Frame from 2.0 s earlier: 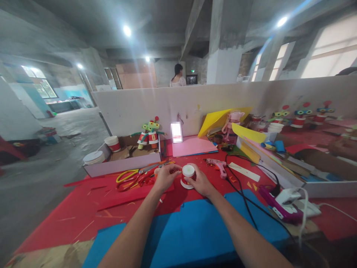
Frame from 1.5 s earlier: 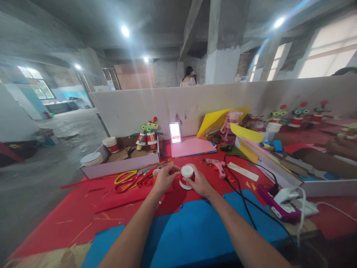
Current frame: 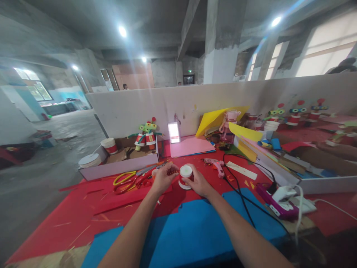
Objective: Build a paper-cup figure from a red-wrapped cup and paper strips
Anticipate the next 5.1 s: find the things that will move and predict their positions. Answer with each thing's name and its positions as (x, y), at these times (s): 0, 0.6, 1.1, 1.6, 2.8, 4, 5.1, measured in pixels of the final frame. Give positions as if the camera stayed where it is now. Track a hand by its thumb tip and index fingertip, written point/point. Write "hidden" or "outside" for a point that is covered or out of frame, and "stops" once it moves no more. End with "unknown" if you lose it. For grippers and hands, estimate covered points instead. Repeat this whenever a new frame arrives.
orange coiled paper strip: hidden hidden hidden hidden (167, 164) (187, 167) (171, 165)
left hand: (178, 174)/(178, 172) (178, 174)/(179, 169) (178, 174)/(179, 169) (178, 174)/(180, 168) (162, 176)/(167, 177) (188, 170)/(188, 165) (176, 165)/(173, 165)
right hand: (182, 178)/(183, 167) (182, 178)/(184, 167) (182, 178)/(183, 167) (182, 178)/(183, 166) (193, 166)/(190, 173) (195, 166)/(189, 163) unknown

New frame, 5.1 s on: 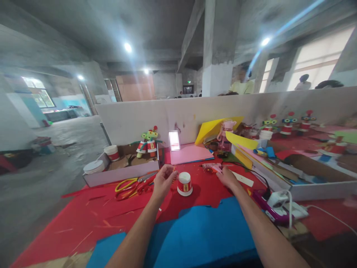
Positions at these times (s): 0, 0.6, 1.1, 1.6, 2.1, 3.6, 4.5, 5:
pink hot glue gun: hidden (207, 166) (200, 170) (199, 170) (199, 171) (212, 166) (218, 167) (218, 167)
orange coiled paper strip: (173, 170) (174, 170) (176, 170) (176, 170) (177, 170) (180, 169) (198, 173) (197, 174)
left hand: (178, 170)/(174, 170) (177, 172)/(176, 170) (177, 172)/(177, 171) (178, 173)/(178, 170) (177, 173)/(177, 170) (177, 170)/(175, 167) (188, 182)/(184, 169) (187, 180)/(185, 172)

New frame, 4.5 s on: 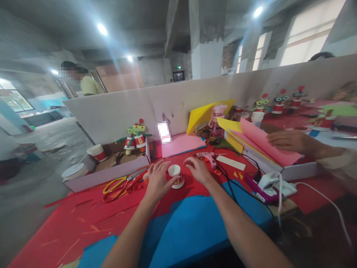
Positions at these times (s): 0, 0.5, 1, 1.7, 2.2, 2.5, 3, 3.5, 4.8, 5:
left hand: (177, 176)/(172, 163) (176, 175)/(174, 166) (176, 175)/(174, 167) (176, 175)/(174, 167) (176, 175)/(174, 167) (176, 175)/(174, 167) (176, 175)/(174, 167) (175, 175)/(170, 163) (149, 152)/(151, 153) (156, 155)/(158, 157)
right hand: (187, 165)/(184, 164) (185, 167)/(182, 167) (183, 169)/(180, 168) (182, 169)/(180, 168) (183, 169)/(180, 168) (183, 169)/(179, 168) (183, 169)/(179, 168) (181, 170)/(178, 166) (168, 177)/(172, 164) (166, 178)/(171, 161)

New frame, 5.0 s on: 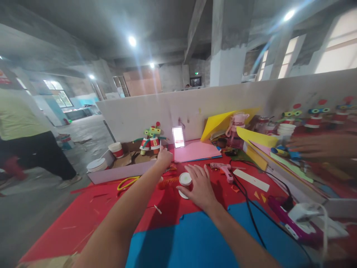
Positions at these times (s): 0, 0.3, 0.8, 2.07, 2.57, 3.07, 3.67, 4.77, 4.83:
pink hot glue gun: (224, 169) (224, 169) (224, 169) (224, 169) (224, 169) (224, 169) (224, 169) (208, 171) (206, 171)
small blue and dark paper piece: hidden hidden (176, 167) (180, 177) (180, 175) (171, 170) (172, 171) (167, 173) (168, 173)
left hand: (170, 158)/(172, 161) (176, 160)/(174, 164) (177, 169)/(178, 164) (183, 180)/(182, 176) (182, 178)/(181, 175) (175, 172)/(175, 168) (176, 172)/(175, 169) (171, 174)/(171, 168) (171, 174)/(171, 168)
right hand: (179, 185)/(185, 168) (186, 179)/(188, 166) (190, 175)/(189, 165) (186, 181)/(184, 178) (190, 178)/(188, 173) (216, 163)/(211, 163) (228, 164)/(227, 163) (208, 181)/(207, 180) (205, 182)/(204, 181)

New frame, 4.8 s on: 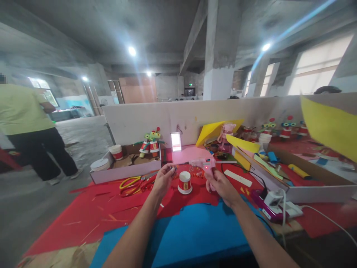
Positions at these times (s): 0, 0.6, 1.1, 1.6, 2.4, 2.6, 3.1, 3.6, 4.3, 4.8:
pink hot glue gun: (204, 165) (199, 169) (198, 168) (199, 168) (202, 168) (205, 169) (216, 162) (217, 168) stops
small blue and dark paper piece: (172, 169) (175, 169) (176, 168) (176, 168) (175, 170) (175, 170) (171, 166) (171, 166) (177, 162) (184, 166)
left hand: (176, 169)/(175, 165) (176, 169)/(176, 166) (177, 169)/(176, 166) (178, 169)/(177, 167) (177, 170)/(176, 166) (176, 171)/(176, 166) (171, 166)/(170, 165) (171, 166)/(169, 165) (178, 163)/(177, 161) (189, 169)/(187, 168)
right hand: (204, 173)/(202, 175) (200, 175)/(199, 181) (199, 175)/(198, 179) (199, 175)/(199, 180) (203, 173)/(201, 177) (202, 177)/(200, 180) (213, 165)/(213, 171) (201, 165)/(203, 164) (185, 180)/(189, 172) (185, 180)/(190, 172)

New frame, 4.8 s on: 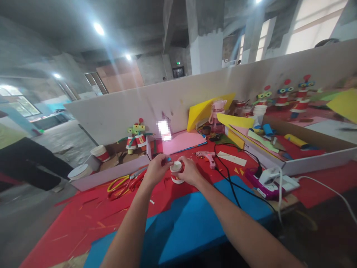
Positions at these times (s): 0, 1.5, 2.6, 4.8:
small blue and dark paper piece: (168, 160) (174, 163) (173, 167) hidden

